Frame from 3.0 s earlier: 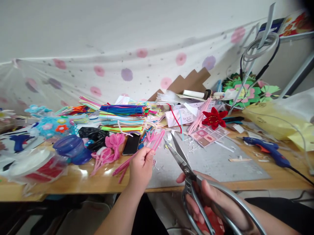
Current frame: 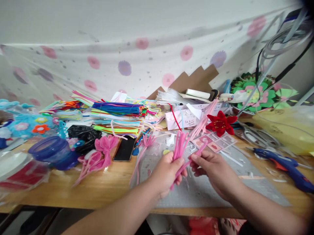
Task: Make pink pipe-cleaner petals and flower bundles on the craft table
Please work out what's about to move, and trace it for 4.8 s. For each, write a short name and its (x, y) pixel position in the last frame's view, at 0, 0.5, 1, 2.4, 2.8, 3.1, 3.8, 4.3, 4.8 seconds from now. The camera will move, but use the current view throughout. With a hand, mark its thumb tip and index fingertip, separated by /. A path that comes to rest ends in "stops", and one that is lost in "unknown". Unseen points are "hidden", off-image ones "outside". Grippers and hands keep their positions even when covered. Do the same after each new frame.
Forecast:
bunch of pink pipe-cleaner lengths: (179, 157) (160, 128) stops
short pink pipe-cleaner petal piece: (192, 159) (201, 163) (159, 136) (156, 145) (154, 142) (155, 142) (156, 140) stops
left hand: (182, 155)/(182, 159) (161, 127)/(162, 123) (153, 138)/(153, 139) (156, 140)/(158, 142) (152, 136)/(153, 138) (151, 136)/(151, 140) (151, 135)/(150, 141) (146, 131)/(145, 136) (149, 133)/(148, 138)
right hand: (191, 154)/(192, 162) (196, 155)/(198, 162) (167, 129)/(169, 134) (161, 155)/(160, 158) (155, 148)/(156, 154) (160, 147)/(161, 153) (159, 143)/(156, 140) (156, 146)/(158, 138) (157, 144)/(159, 147)

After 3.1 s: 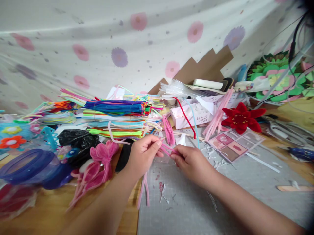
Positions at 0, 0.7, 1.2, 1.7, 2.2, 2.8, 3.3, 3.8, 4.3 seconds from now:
short pink pipe-cleaner petal piece: (167, 149) (168, 146) (165, 143) (167, 146) (167, 147) (177, 150) (178, 152) (176, 158) (176, 155)
pink pipe-cleaner petal bundle with stems: (145, 183) (145, 183) (145, 183) (145, 183) (145, 183) (145, 183) (150, 148) (161, 143) (171, 141)
left hand: (161, 142)/(161, 146) (161, 141)/(161, 149) (154, 136)/(154, 143) (158, 139)/(158, 146) (159, 139)/(157, 146) (158, 150)/(151, 150) (149, 151)/(149, 154) (166, 142)/(163, 144) (169, 148)/(171, 143)
right hand: (173, 155)/(176, 162) (173, 151)/(168, 146) (170, 155)/(169, 143) (172, 154)/(172, 155) (174, 154)/(176, 161) (173, 147)/(178, 151) (173, 147)/(179, 152) (170, 152)/(175, 156) (172, 145)/(176, 151)

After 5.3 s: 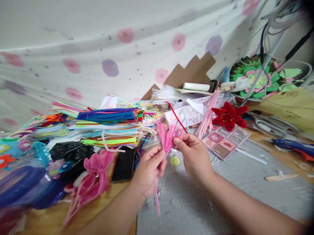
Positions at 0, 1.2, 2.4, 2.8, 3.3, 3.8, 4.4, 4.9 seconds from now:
pink pipe-cleaner petal bundle with stems: (166, 147) (169, 151) (169, 153) (169, 151) (164, 148) stops
left hand: (167, 151)/(168, 155) (169, 155)/(170, 162) (168, 156)/(164, 165) (167, 157)/(164, 166) (164, 152)/(161, 162) stops
right hand: (175, 139)/(178, 142) (168, 147)/(173, 151) (175, 141)/(179, 145) (176, 140)/(180, 142) (178, 134)/(178, 139) (171, 139)/(173, 143) (170, 142)/(173, 147) (170, 149)/(172, 150)

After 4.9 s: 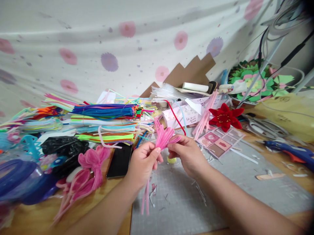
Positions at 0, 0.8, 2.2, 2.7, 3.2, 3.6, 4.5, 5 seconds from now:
pink pipe-cleaner petal bundle with stems: (161, 143) (159, 142) (103, 149) (106, 151) (101, 160) (115, 154) (96, 161) (96, 160)
black smartphone: (120, 161) (120, 161) (120, 161) (117, 164) (118, 181) (126, 174) (121, 179) (121, 179)
left hand: (161, 148)/(159, 156) (159, 147)/(157, 155) (109, 152)/(108, 157) (109, 155)/(109, 159) (108, 163)/(114, 162) (119, 157)/(124, 155) (101, 163)/(105, 165) (101, 164)/(104, 164)
right hand: (168, 146)/(170, 147) (183, 130)/(180, 129) (130, 166)/(127, 164) (123, 161)/(121, 160) (127, 173)/(127, 169) (142, 173)/(138, 177) (138, 164)/(133, 161) (138, 170)/(131, 171)

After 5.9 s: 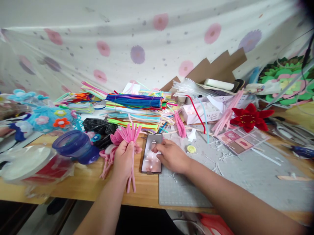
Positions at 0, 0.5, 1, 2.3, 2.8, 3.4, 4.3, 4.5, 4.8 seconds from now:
pink pipe-cleaner petal bundle with stems: (130, 138) (154, 148) (219, 224) (205, 214) (201, 207) (203, 206) (199, 204) stops
left hand: (134, 142)/(136, 143) (157, 154)/(157, 163) outside (212, 221)/(203, 231) (207, 213)/(199, 224) (204, 212)/(200, 220) (200, 211)/(200, 225) (200, 210)/(200, 224) (202, 211)/(197, 226)
right hand: (159, 155)/(154, 152) (179, 147)/(177, 150) (163, 185)/(156, 181) (162, 158)/(157, 156) (168, 144)/(167, 143) (167, 152)/(163, 150) (165, 154)/(160, 153) (165, 154)/(161, 155) (165, 153)/(161, 152)

